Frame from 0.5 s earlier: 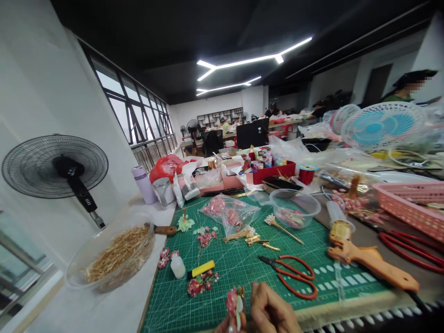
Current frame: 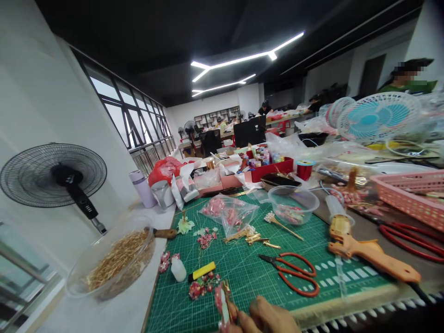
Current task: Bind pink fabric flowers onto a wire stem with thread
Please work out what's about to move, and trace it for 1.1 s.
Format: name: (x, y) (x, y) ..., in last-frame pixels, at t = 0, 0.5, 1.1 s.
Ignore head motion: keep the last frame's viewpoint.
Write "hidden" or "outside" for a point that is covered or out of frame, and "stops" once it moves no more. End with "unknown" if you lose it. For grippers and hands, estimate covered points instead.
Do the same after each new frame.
pink fabric flower cluster on a gold stem: hidden (245, 320) (247, 331)

